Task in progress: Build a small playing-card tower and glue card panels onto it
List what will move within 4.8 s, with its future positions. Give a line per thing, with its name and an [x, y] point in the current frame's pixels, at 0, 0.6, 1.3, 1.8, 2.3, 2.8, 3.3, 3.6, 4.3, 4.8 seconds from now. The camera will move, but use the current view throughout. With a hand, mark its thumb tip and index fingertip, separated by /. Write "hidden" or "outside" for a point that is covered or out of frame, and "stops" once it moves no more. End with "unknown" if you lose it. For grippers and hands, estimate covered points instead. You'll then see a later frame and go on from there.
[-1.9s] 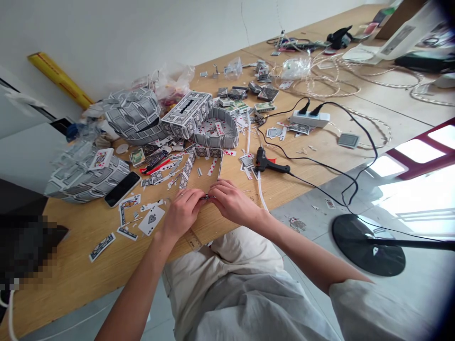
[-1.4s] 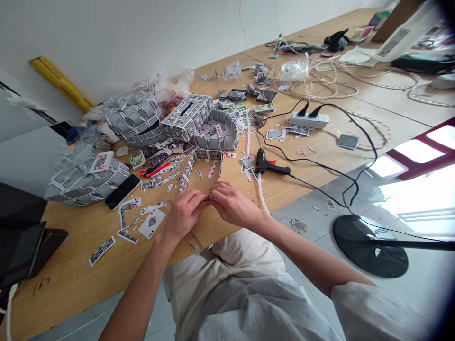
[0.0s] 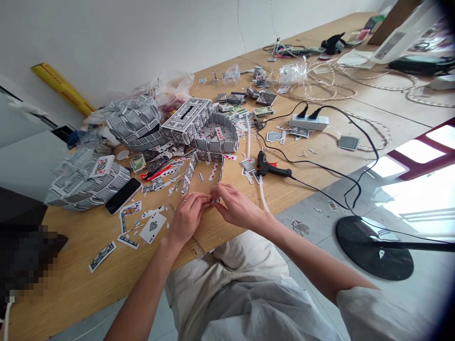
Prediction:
playing-card loop frame: [205, 175] [204, 175] [203, 176] [201, 178] [200, 185] [204, 185] [205, 185] [206, 185] [209, 183] [211, 190]
left hand: [207, 204]/[211, 202] [201, 205]/[201, 202] [202, 205]/[203, 203] [202, 204]/[205, 205] [186, 211]/[185, 207] [183, 212]/[182, 212] [184, 210]/[183, 213] stops
right hand: [213, 201]/[211, 201] [210, 204]/[208, 207] [207, 203]/[206, 209] [208, 204]/[202, 205] [193, 212]/[195, 213] [199, 220]/[187, 217] [201, 220]/[185, 218] [199, 222]/[185, 218] [195, 226]/[186, 220] [204, 223]/[180, 216]

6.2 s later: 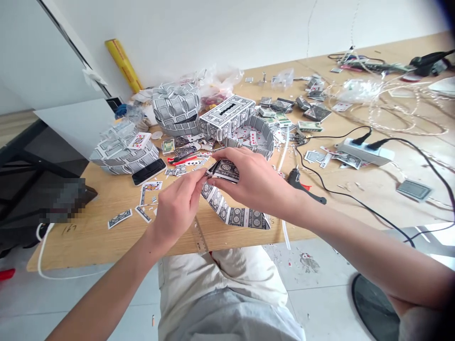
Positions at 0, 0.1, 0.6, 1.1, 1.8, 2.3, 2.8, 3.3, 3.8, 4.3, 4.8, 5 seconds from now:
playing-card loop frame: [235, 197] [234, 197] [225, 189] [227, 191] [229, 189] [230, 195] [231, 194] [232, 193] [232, 193] [233, 196] [223, 215] [219, 220]
left hand: [203, 181]/[209, 172] [203, 184]/[210, 175] [202, 194]/[206, 183] [202, 195]/[207, 187] [202, 193]/[209, 186] [204, 190]/[211, 186] [204, 191]/[215, 186] [203, 192]/[211, 187] [203, 191]/[214, 190] [204, 193]/[220, 182] [205, 188]/[212, 179] [209, 188]/[212, 183]
right hand: [209, 179]/[213, 160] [209, 181]/[211, 159] [209, 192]/[204, 177] [211, 192]/[205, 176] [211, 193]/[205, 175] [210, 190]/[206, 174] [212, 189]/[207, 173] [214, 190]/[207, 173] [217, 191]/[209, 175] [219, 186]/[211, 172] [214, 186]/[211, 171] [216, 188]/[213, 177]

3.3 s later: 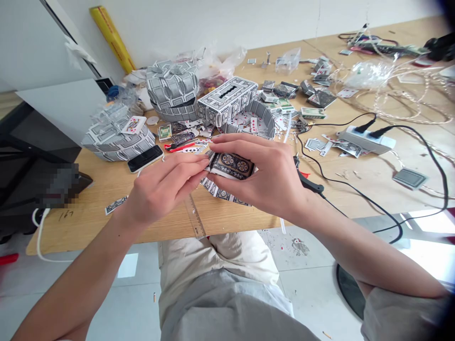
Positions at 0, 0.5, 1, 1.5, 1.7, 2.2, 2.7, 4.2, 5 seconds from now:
playing-card loop frame: [231, 176] [231, 176] [232, 179] [220, 198] [217, 203] [243, 213] [246, 218] stops
clear plastic ruler: [194, 217] [194, 217] [194, 217] [194, 217] [194, 217] [194, 217] [190, 198] [201, 146] [210, 139]
left hand: [200, 175]/[209, 170] [200, 175]/[211, 173] [202, 176]/[218, 163] [202, 170]/[210, 161] [206, 171]/[209, 166] [202, 168]/[202, 169] [183, 217]/[180, 215] [199, 144]/[200, 138] [241, 132]/[220, 164]
right hand: [212, 172]/[204, 154] [215, 174]/[207, 157] [217, 169]/[209, 154] [212, 168]/[209, 153] [214, 171]/[211, 160] [226, 177]/[223, 173] [224, 184]/[221, 180] [224, 184]/[220, 180] [224, 186]/[222, 184]

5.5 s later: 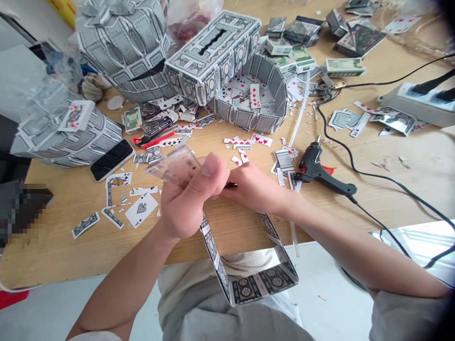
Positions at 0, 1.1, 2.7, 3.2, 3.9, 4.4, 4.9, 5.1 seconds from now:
playing-card loop frame: [247, 247] [242, 245] [239, 247] [234, 224] [193, 232] [197, 216] [196, 163] [196, 183]
clear plastic ruler: [178, 169] [99, 221] [32, 247] hidden hidden hidden hidden hidden
left hand: [223, 153]/[202, 200] [109, 196]/[163, 231] [69, 214]/[133, 220] [195, 180]/[196, 172] [183, 165]/[184, 163] [174, 159]/[182, 156] [190, 205]/[190, 174] [178, 219]/[184, 216]
right hand: [217, 193]/[214, 194] [215, 196]/[211, 191] [218, 193]/[216, 196] [213, 174]/[212, 178] [201, 150]/[196, 169] [215, 150]/[206, 141] [214, 180]/[226, 133] [214, 236]/[219, 206]

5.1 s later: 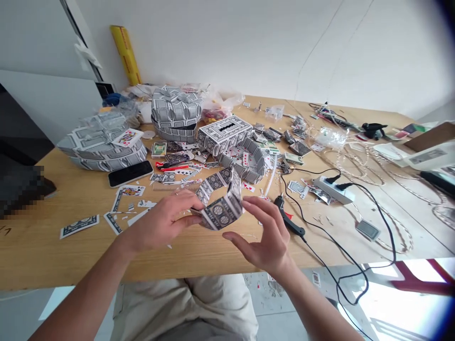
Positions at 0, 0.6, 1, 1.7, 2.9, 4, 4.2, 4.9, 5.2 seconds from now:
playing-card loop frame: [219, 197] [210, 218] [210, 225] [209, 232] stops
left hand: [203, 217]/[206, 217] [172, 236]/[172, 221] [185, 255]/[179, 230] [189, 261]/[181, 237] [189, 263]/[180, 245] [190, 263]/[182, 245] [187, 263]/[181, 246] [184, 260]/[183, 244] [182, 258]/[183, 244]
right hand: [226, 230]/[244, 200] [202, 247]/[196, 243] [195, 258]/[196, 257] [179, 254]/[189, 246] [174, 260]/[185, 246] [179, 263]/[188, 247] stops

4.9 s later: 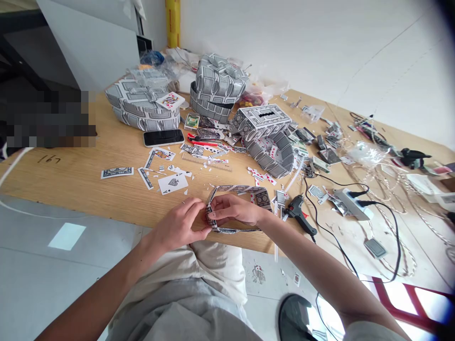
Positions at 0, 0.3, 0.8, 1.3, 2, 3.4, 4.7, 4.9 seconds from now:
playing-card loop frame: [239, 207] [239, 207] [239, 206] [238, 204] [238, 200] [253, 200] stops
left hand: [206, 224]/[208, 210] [204, 222]/[208, 210] [204, 221]/[208, 213] [208, 222]/[207, 209] [214, 214]/[220, 203] [235, 215]/[240, 194] [238, 212]/[244, 197] [241, 213]/[249, 195]
right hand: [210, 220]/[213, 213] [209, 222]/[213, 214] [209, 222]/[214, 216] [210, 220]/[214, 214] [229, 218]/[215, 204] [264, 218]/[252, 197] [254, 217]/[249, 200] [255, 216]/[251, 198]

